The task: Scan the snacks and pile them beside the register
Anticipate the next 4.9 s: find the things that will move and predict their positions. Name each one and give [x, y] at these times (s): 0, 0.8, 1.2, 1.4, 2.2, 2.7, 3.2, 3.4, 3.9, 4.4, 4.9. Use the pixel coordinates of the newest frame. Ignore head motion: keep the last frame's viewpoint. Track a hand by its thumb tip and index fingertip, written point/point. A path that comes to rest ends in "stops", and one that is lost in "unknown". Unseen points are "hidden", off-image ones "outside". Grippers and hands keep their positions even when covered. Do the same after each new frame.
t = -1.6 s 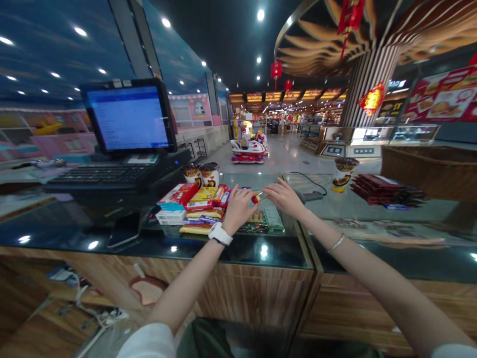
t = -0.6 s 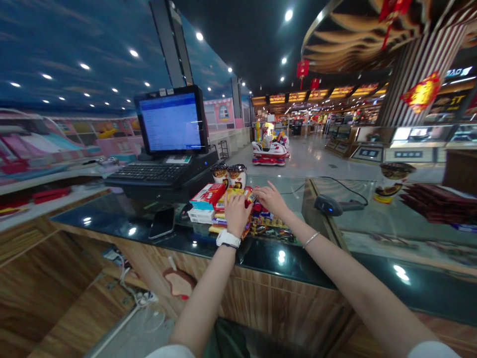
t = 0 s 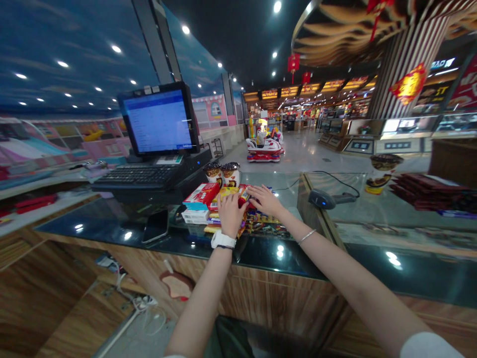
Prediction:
small purple candy bar: [456, 214] [456, 214] [456, 214] [456, 214] [456, 214] [448, 205] [451, 207] [447, 210] [420, 220] [367, 195] [320, 181]
left hand: [246, 202]/[242, 195] [282, 208]/[285, 193] [338, 217]/[342, 201] [370, 222]/[375, 205] [451, 222]/[445, 206] [450, 215]/[445, 200] [447, 216]/[443, 205] [446, 219]/[439, 211] [404, 219]/[408, 222] [353, 201]/[360, 200] [309, 185]/[315, 184]
right hand: [250, 200]/[244, 192] [291, 208]/[281, 190] [353, 215]/[346, 192] [390, 219]/[385, 195] [450, 215]/[450, 197] [446, 212]/[444, 196] [455, 211]/[444, 204] [455, 213]/[445, 212] [426, 225]/[413, 218] [373, 200]/[362, 194] [324, 184]/[315, 178]

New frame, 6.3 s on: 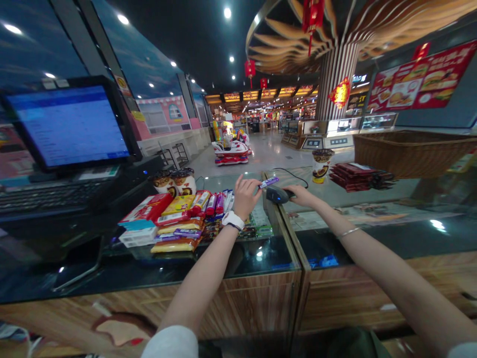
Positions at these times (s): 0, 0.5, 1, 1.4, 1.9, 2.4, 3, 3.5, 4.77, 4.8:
small purple candy bar: [268, 182] [258, 179] [251, 180] [253, 180] [253, 180] [255, 182] [264, 183] [269, 185] [272, 189] [272, 189]
black handheld barcode scanner: [278, 195] [283, 181] [278, 188] [277, 189] [277, 188] [279, 190] [285, 193] [283, 195] [281, 201] [281, 201]
left hand: [260, 188]/[262, 186] [251, 185]/[252, 183] [247, 187]/[249, 186] [248, 187]/[250, 188] [248, 187]/[251, 189] [250, 188]/[252, 188] [256, 189]/[258, 190] [260, 191]/[263, 191] [265, 192]/[268, 192] [265, 192]/[268, 192]
right hand: [290, 199]/[279, 190] [289, 191]/[283, 179] [280, 197]/[279, 189] [280, 198]/[279, 190] [280, 198]/[279, 189] [286, 196]/[279, 189] [294, 201]/[286, 193] [294, 201]/[282, 190] [277, 193]/[272, 187] [277, 193]/[272, 188]

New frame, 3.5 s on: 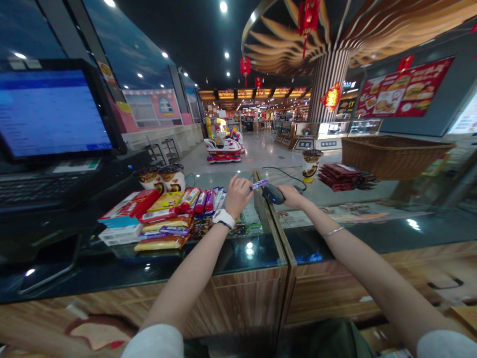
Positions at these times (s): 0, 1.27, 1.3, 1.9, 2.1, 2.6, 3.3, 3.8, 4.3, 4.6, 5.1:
small purple candy bar: [259, 184] [263, 188] [263, 188] [262, 188] [256, 192] [217, 213] [160, 232] [161, 240] [160, 241] [160, 239] [157, 235]
left hand: [250, 189]/[254, 190] [256, 191]/[258, 191] [256, 191]/[258, 191] [257, 195]/[259, 189] [251, 197]/[253, 193] [210, 217]/[213, 213] [149, 237]/[154, 232] [146, 243]/[155, 237] [146, 243]/[154, 234] [149, 241]/[156, 232] [184, 231]/[189, 218]
right hand: [284, 200]/[273, 189] [267, 191]/[263, 186] [267, 191]/[263, 186] [266, 191]/[263, 187] [261, 194]/[258, 190] [227, 216]/[220, 213] [170, 235]/[166, 232] [174, 239]/[165, 237] [172, 242]/[160, 236] [174, 241]/[161, 232] [205, 232]/[192, 222]

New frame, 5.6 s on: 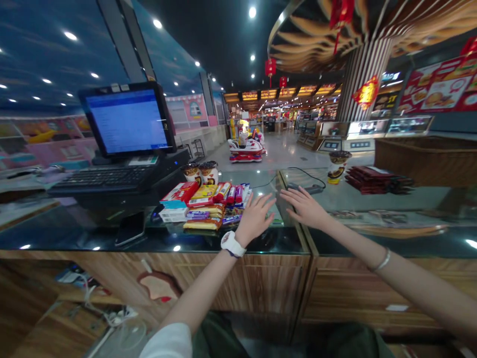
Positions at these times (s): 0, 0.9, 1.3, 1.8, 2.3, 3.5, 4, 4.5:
stack of dark red and black snack packets: [376, 180] [376, 180] [376, 180] [368, 175] [366, 177] [356, 190] [353, 197] [347, 194]
left hand: [274, 214]/[278, 201] [347, 201]/[352, 188] [363, 198]/[365, 186] [363, 181]/[348, 169] [366, 181]/[346, 165] [355, 198]/[339, 177] [350, 168]/[347, 156] unknown
right hand: [287, 209]/[279, 196] [359, 192]/[355, 177] [377, 189]/[378, 177] [408, 168]/[407, 167] [391, 166]/[388, 167] [373, 188]/[374, 184] [382, 185]/[378, 181] [374, 189]/[369, 184]

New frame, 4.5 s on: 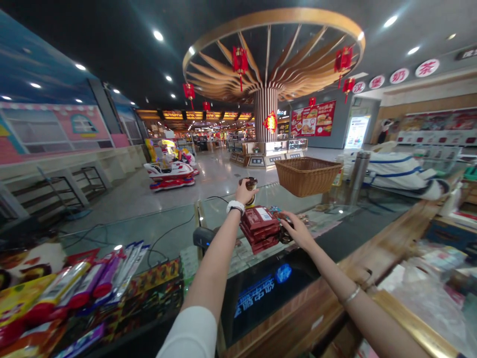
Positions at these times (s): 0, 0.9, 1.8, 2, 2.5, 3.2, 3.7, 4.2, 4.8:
stack of dark red and black snack packets: [265, 228] [266, 228] [268, 237] stops
yellow and white snack cup with dark lid: [248, 192] [246, 191] [199, 235] [179, 242] [176, 250] [189, 242] [185, 247] [183, 243] [173, 244]
right hand: [282, 220]/[278, 214] [283, 220]/[280, 211] [196, 258]/[202, 213] [182, 259]/[180, 220] [188, 253]/[173, 229] [207, 239]/[198, 220] [196, 247]/[187, 233] [197, 251]/[198, 218] [187, 256]/[196, 237]

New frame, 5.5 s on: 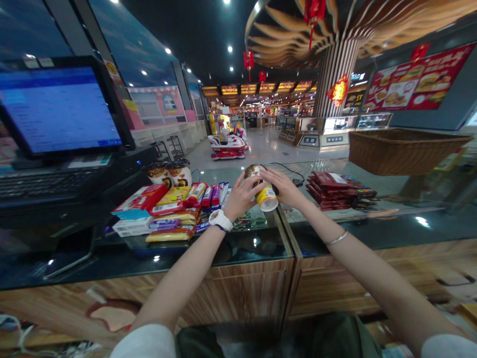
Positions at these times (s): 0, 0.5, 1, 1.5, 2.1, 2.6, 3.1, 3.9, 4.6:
black handheld barcode scanner: [277, 186] [277, 186] [277, 186] [277, 186] [277, 186] [279, 188] [275, 193] [267, 186] [269, 183]
yellow and white snack cup with dark lid: [262, 188] [263, 188] [267, 181] [266, 181] [266, 179] [257, 172] [257, 173] [246, 167] [240, 169]
left hand: [255, 196]/[266, 185] [253, 191]/[259, 175] [257, 193]/[257, 177] [253, 191]/[256, 178] [254, 191]/[255, 177] [243, 186]/[244, 173] [243, 186]/[244, 174] [239, 184]/[237, 173] [233, 185]/[232, 175]
right hand: [267, 192]/[258, 174] [268, 193]/[260, 176] [270, 188]/[265, 171] [272, 187]/[262, 172] [273, 185]/[264, 170] [293, 190]/[279, 178] [285, 196]/[275, 189] [273, 196]/[268, 185] [273, 195]/[270, 187]

